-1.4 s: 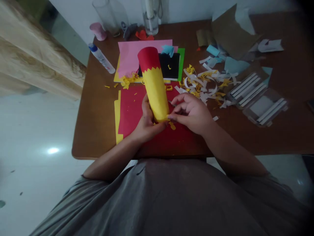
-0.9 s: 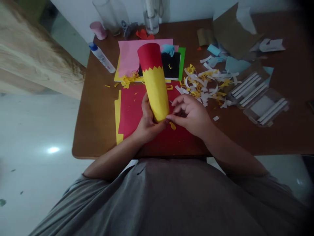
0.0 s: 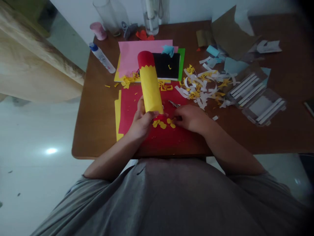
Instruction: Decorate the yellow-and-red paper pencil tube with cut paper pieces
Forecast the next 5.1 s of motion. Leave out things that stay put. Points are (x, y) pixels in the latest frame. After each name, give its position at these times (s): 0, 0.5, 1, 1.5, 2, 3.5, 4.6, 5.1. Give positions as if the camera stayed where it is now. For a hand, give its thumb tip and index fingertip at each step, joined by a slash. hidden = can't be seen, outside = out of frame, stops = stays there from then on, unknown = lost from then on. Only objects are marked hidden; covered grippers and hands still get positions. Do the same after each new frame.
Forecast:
yellow-and-red paper pencil tube: (150, 83) (140, 79) (148, 82) (155, 86) (152, 82) (151, 85) (148, 81) (147, 81)
small yellow paper cutout: hidden (172, 117) (177, 106) (176, 108) (176, 106) (168, 117) (168, 117) (165, 117)
left hand: (158, 113)/(151, 96) (157, 105)/(153, 91) (156, 103)/(155, 104) (165, 117)/(160, 104) (165, 118)/(158, 102) (170, 126)/(154, 93) (171, 124)/(149, 90) (168, 121)/(150, 95)
right hand: (175, 122)/(172, 120) (170, 120)/(171, 120) (170, 112)/(169, 109) (173, 109)/(170, 107) (171, 110)/(172, 107) (169, 122)/(176, 110) (166, 121)/(176, 113) (161, 120)/(174, 114)

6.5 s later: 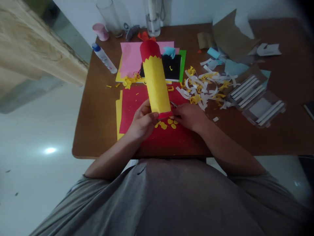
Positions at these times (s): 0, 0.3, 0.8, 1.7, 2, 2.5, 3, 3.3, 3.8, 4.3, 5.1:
yellow-and-red paper pencil tube: (156, 77) (155, 74) (155, 74) (159, 83) (159, 83) (158, 82) (160, 82) (161, 83) (162, 83) (162, 83) (144, 74)
small yellow paper cutout: (172, 117) (172, 117) (174, 112) (171, 115) (169, 117) (167, 116) (167, 116) (167, 117) (167, 118) (165, 116) hidden
left hand: (160, 113)/(161, 103) (163, 116)/(159, 96) (164, 118)/(159, 97) (168, 123)/(158, 95) (168, 124)/(153, 92) (170, 122)/(155, 92) (169, 123)/(155, 92) (167, 122)/(157, 94) (168, 125)/(158, 94) (166, 122)/(159, 96) (161, 109)/(149, 87)
right hand: (172, 116)/(174, 118) (173, 117)/(175, 120) (175, 115)/(175, 115) (172, 116)/(173, 116) (173, 116)/(171, 117) (169, 118)/(169, 117) (170, 117)/(170, 118) (169, 117)/(170, 118) (169, 118)/(171, 119) (166, 117)/(178, 113) (172, 123)/(169, 118)

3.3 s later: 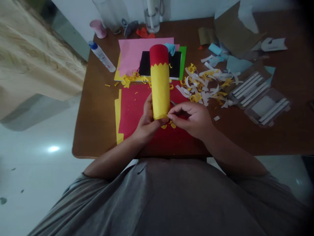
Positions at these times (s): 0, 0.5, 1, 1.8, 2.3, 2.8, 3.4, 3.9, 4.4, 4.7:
yellow-and-red paper pencil tube: (160, 81) (161, 81) (161, 81) (142, 73) (133, 67) (148, 69) (138, 76) (131, 82) stops
small yellow paper cutout: hidden hidden hidden (169, 121) (169, 121) (169, 123) (170, 113) (168, 112) stops
left hand: (166, 122)/(156, 93) (168, 124)/(156, 93) (166, 122)/(158, 95) (159, 109)/(147, 86) (157, 108)/(143, 85) (156, 105)/(152, 95) (164, 115)/(157, 93) (168, 120)/(154, 102) (168, 120)/(156, 106) (167, 119)/(155, 106)
right hand: (169, 116)/(169, 117) (168, 118)/(170, 119) (165, 117)/(177, 112) (172, 123)/(169, 118) (170, 127)/(166, 119) (167, 126)/(166, 127) (170, 112)/(173, 112) (165, 113)/(170, 113) (165, 115)/(171, 115) (163, 115)/(174, 114)

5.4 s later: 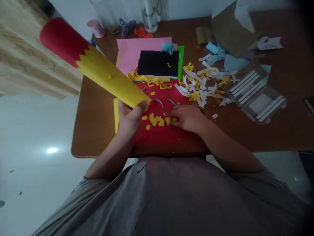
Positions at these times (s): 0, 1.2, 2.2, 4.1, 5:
yellow-and-red paper pencil tube: (97, 67) (142, 83) (137, 80) (169, 95) (132, 85)
small yellow paper cutout: hidden (171, 119) (174, 109) hidden (169, 115)
left hand: (147, 101)/(135, 88) (160, 107)/(160, 102) (167, 119)/(157, 102) (169, 137)/(169, 113) (170, 124)/(163, 102)
right hand: (170, 121)/(166, 116) (173, 119)/(171, 119) (174, 109)/(178, 108) unknown

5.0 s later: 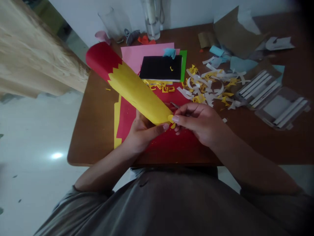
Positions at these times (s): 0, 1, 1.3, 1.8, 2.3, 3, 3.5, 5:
yellow-and-red paper pencil tube: (130, 86) (129, 86) (130, 85) (150, 75) (161, 85) (161, 83) (161, 81) (144, 80)
small yellow paper cutout: hidden hidden hidden hidden (176, 123) (180, 110) (171, 123) hidden
left hand: (172, 129)/(164, 105) (174, 132)/(168, 109) (171, 128)/(162, 106) (162, 113)/(151, 99) (163, 123)/(163, 110) (165, 129)/(163, 108) (170, 131)/(163, 101) (152, 109)/(148, 104)
right hand: (170, 119)/(176, 119) (166, 124)/(182, 120) (166, 121)/(185, 123) (175, 128)/(171, 123) (178, 127)/(176, 128) (176, 114)/(182, 106) (166, 127)/(173, 115) (179, 128)/(174, 122)

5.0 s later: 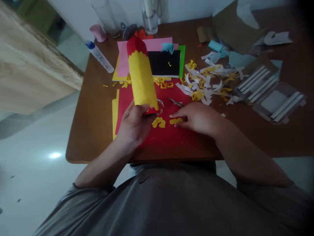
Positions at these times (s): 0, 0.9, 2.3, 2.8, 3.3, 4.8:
yellow-and-red paper pencil tube: (141, 74) (139, 76) (122, 79) (118, 78) (128, 79) (126, 79)
small yellow paper cutout: (173, 121) (173, 110) (169, 113) (169, 113) (167, 116) hidden
left hand: (151, 104)/(146, 99) (165, 115)/(160, 101) (170, 124)/(150, 101) (172, 128)/(152, 103) (171, 126)/(155, 107) (160, 116)/(143, 92)
right hand: (177, 124)/(172, 119) (173, 112)/(178, 108) (169, 111)/(175, 111) (165, 113)/(177, 113) (165, 119)/(181, 115) (165, 120)/(158, 104)

